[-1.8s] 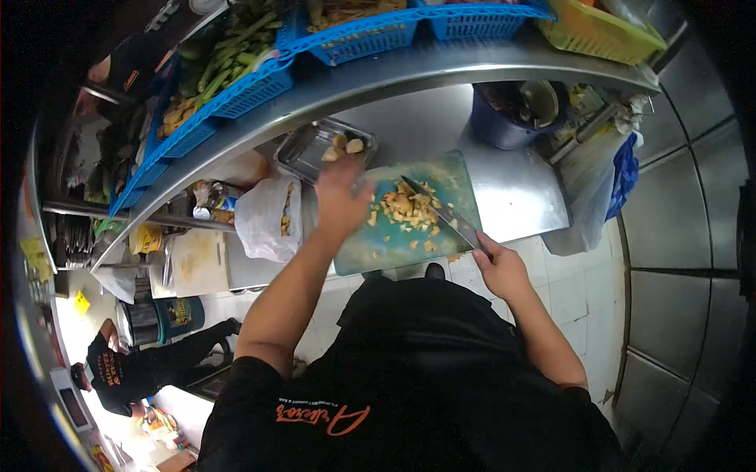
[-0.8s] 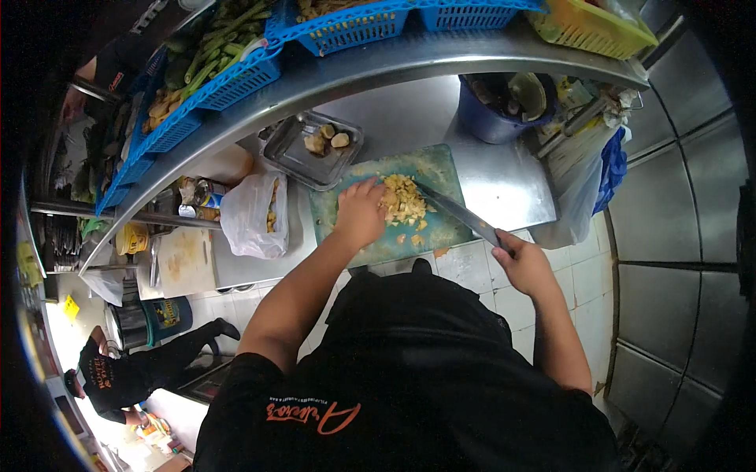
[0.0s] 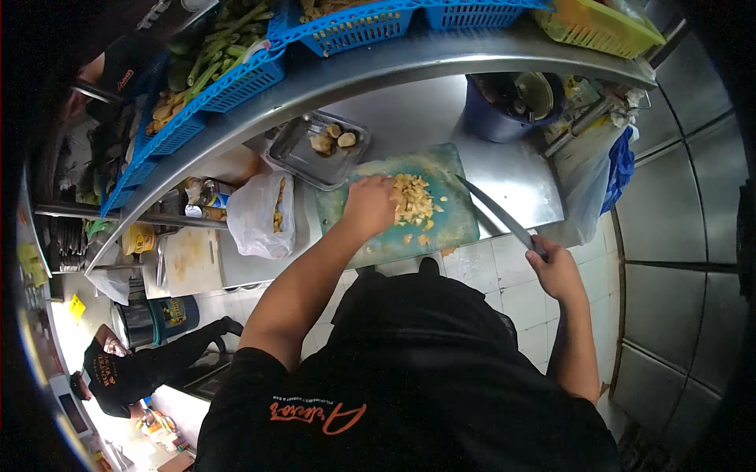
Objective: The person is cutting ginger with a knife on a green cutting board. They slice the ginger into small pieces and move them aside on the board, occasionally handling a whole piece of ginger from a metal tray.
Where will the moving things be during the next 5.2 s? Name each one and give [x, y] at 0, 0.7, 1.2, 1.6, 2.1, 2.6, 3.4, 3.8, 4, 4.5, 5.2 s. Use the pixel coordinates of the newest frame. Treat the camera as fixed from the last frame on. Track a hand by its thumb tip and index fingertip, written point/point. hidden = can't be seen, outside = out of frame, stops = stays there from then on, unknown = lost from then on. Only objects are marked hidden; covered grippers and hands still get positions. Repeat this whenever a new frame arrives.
large kitchen knife: [503, 216] [476, 222] [396, 245] [377, 245] [391, 254] [411, 229] [393, 234] [424, 228] [418, 232] [415, 217] [379, 232]
large ginger piece: hidden [393, 204] [326, 192] [300, 221] [324, 230] [367, 210] [371, 207] [376, 210] [380, 214] [377, 211] [372, 214]
left hand: [395, 201]/[392, 179] [395, 212]/[385, 188] [334, 187]/[328, 190] [308, 215]/[304, 216] [330, 223]/[324, 223] [364, 220]/[354, 212] [348, 224]/[341, 215] [377, 215]/[373, 200] [385, 220]/[377, 208] [383, 215]/[373, 198] [372, 227]/[365, 206]
right hand: [528, 251]/[535, 238] [506, 252]/[511, 237] [447, 259]/[447, 253] [416, 250]/[420, 249] [428, 260]/[433, 256] [450, 251]/[454, 249] [436, 256]/[434, 246] [463, 261]/[463, 253] [463, 260]/[459, 251] [447, 243]/[441, 228] [430, 252]/[421, 232]

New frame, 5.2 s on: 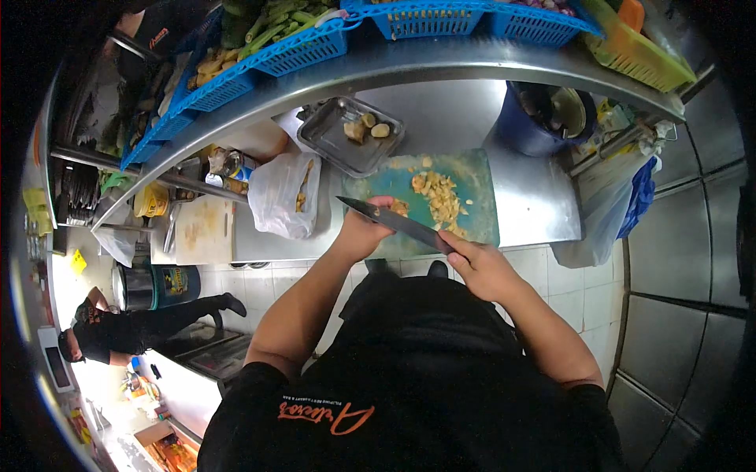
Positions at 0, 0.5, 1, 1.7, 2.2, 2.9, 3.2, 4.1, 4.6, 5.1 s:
large kitchen knife: [404, 225] [404, 218] [409, 214] [394, 212] [424, 208] [396, 212] [410, 229] [393, 216] [421, 209] [394, 211]
large ginger piece: [397, 208] [400, 208] [400, 205] [403, 206] [396, 211] [405, 206] [381, 223] [395, 208] [391, 209] [388, 208]
left hand: [396, 220]/[392, 198] [397, 216]/[401, 202] [391, 211]/[399, 199] [398, 211]/[404, 196] [390, 216]/[398, 202] [400, 214]/[404, 195] [399, 225]/[403, 214] [392, 213]/[391, 198] [383, 208]/[388, 201] [400, 217]/[406, 207]
right hand: [452, 253]/[445, 232] [449, 251]/[443, 233] [450, 248]/[444, 227] [442, 248]/[438, 227] [462, 245]/[458, 227] [446, 245]/[440, 224] [454, 251]/[449, 231] [439, 244]/[434, 226] [455, 241]/[453, 223] [444, 240]/[439, 217]

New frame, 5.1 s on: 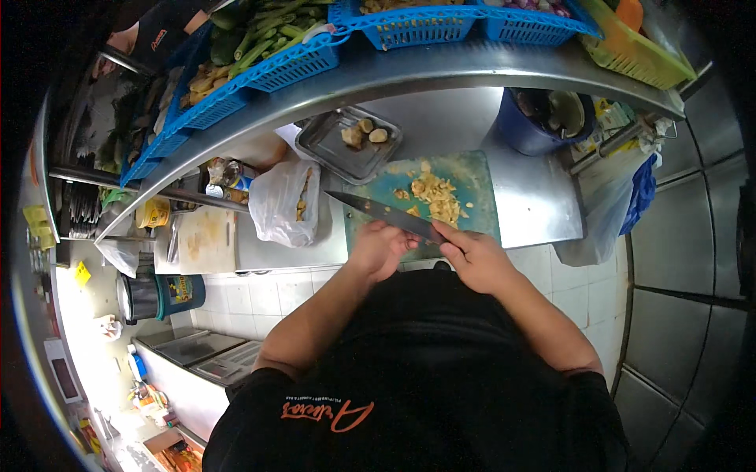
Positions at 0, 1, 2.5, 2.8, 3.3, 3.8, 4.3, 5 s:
large kitchen knife: [395, 217] [429, 206] [390, 224] [453, 218] [388, 209] [432, 209] [419, 221] [416, 213]
large ginger piece: [388, 213] [382, 211] hidden [397, 221] [403, 207] [397, 212] stops
left hand: [400, 222]/[406, 212] [374, 210]/[392, 207] [398, 226]/[406, 218] [396, 229]/[401, 214] [398, 216]/[407, 209] [393, 214]/[399, 208] [394, 216]/[400, 208] [399, 215]/[397, 197]
right hand: [445, 244]/[439, 221] [464, 231]/[460, 220] [448, 247]/[441, 229] [485, 248]/[483, 238] [442, 242]/[437, 221] [467, 243]/[464, 227] [461, 247]/[455, 228] [460, 244]/[454, 227]

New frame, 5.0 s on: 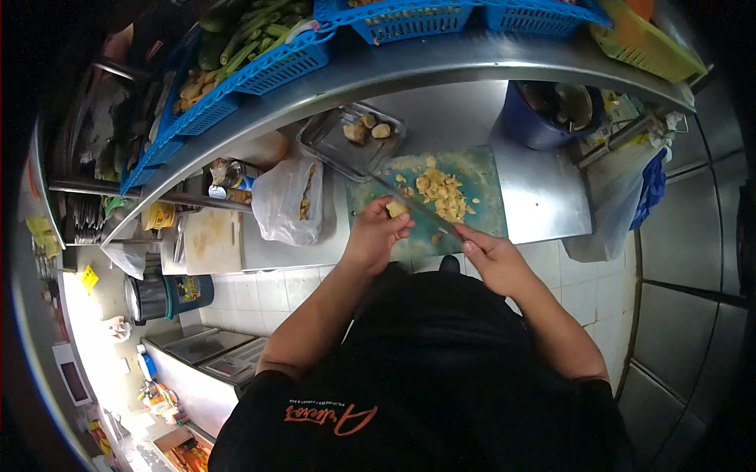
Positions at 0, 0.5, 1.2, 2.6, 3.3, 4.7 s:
large kitchen knife: [421, 210] [451, 217] [431, 213] [436, 204] [443, 205] [482, 215]
large ginger piece: [396, 208] [392, 209] [403, 210] [401, 205] [396, 207] [366, 154]
left hand: [403, 212]/[400, 194] [396, 213]/[394, 195] [406, 217]/[404, 196] [398, 208]/[401, 197] [385, 207]/[395, 196] [368, 158]/[362, 148]
right hand: [465, 241]/[459, 224] [481, 242]/[477, 227] [474, 245]/[467, 228] [469, 238]/[465, 224] [476, 242]/[473, 227] [503, 243]/[501, 232]

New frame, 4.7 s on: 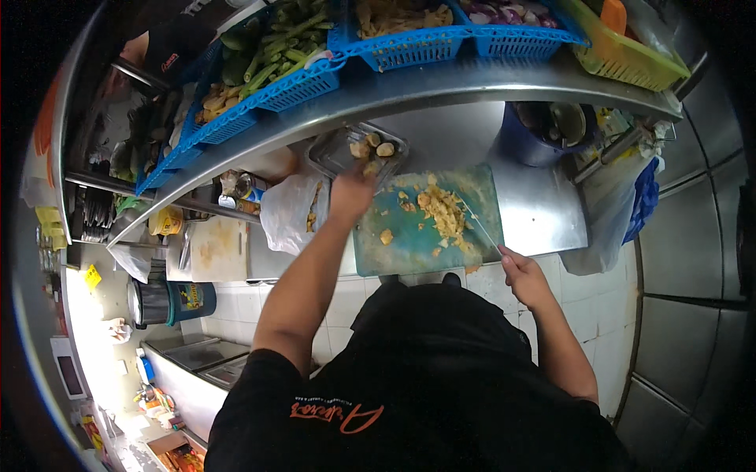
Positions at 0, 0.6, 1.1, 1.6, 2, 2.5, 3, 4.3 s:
large kitchen knife: [481, 228] [499, 241] [475, 203] [488, 231] [447, 250] [445, 251] [467, 215] [441, 226]
small ginger piece: [424, 201] [418, 202] [401, 237] [390, 229] [377, 236] [380, 239] [403, 226] [420, 234]
left hand: [372, 172]/[367, 163] [424, 205]/[422, 191] [411, 237]/[402, 221] [402, 225]/[403, 215] [383, 229]/[388, 217] [376, 239]/[379, 228] [398, 228]/[395, 213] [417, 232]/[415, 223]
right hand: [501, 254]/[499, 244] [511, 266]/[510, 257] [496, 244]/[506, 209] [492, 255]/[501, 242] [470, 274]/[475, 273] [487, 263]/[486, 258] [504, 247]/[500, 244] [489, 254]/[478, 239]

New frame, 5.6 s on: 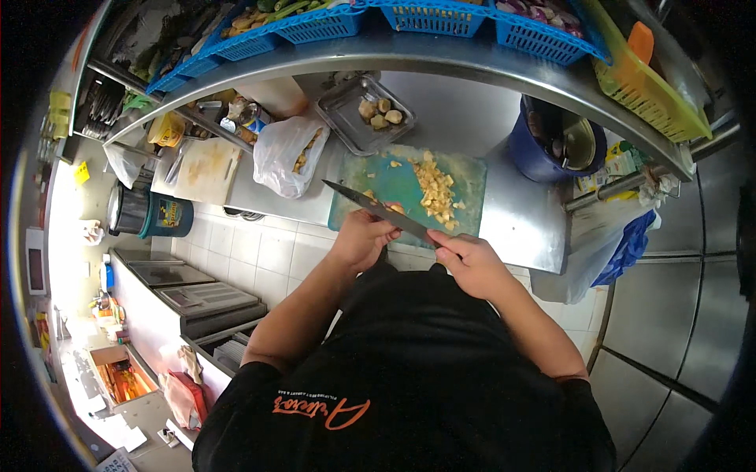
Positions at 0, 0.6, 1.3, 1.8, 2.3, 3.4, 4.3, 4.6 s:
large kitchen knife: [389, 215] [387, 214] [384, 214] [384, 217] [396, 215] [401, 215] [414, 201] [398, 204]
small ginger piece: [393, 209] [385, 208] [390, 209] [375, 206] [375, 210] [381, 203] [394, 204] [402, 198]
left hand: [391, 214]/[396, 202] [389, 214]/[389, 198] [386, 213]/[387, 198] [375, 214]/[378, 203] [373, 210]/[374, 196] [374, 207]/[375, 196] [398, 204]/[393, 192] [399, 201]/[395, 191]
right hand: [443, 250]/[435, 231] [441, 250]/[432, 231] [442, 248]/[433, 230] [435, 249]/[428, 231] [442, 245]/[435, 231] [450, 246]/[444, 228] [449, 235]/[444, 221] [443, 239]/[440, 224]

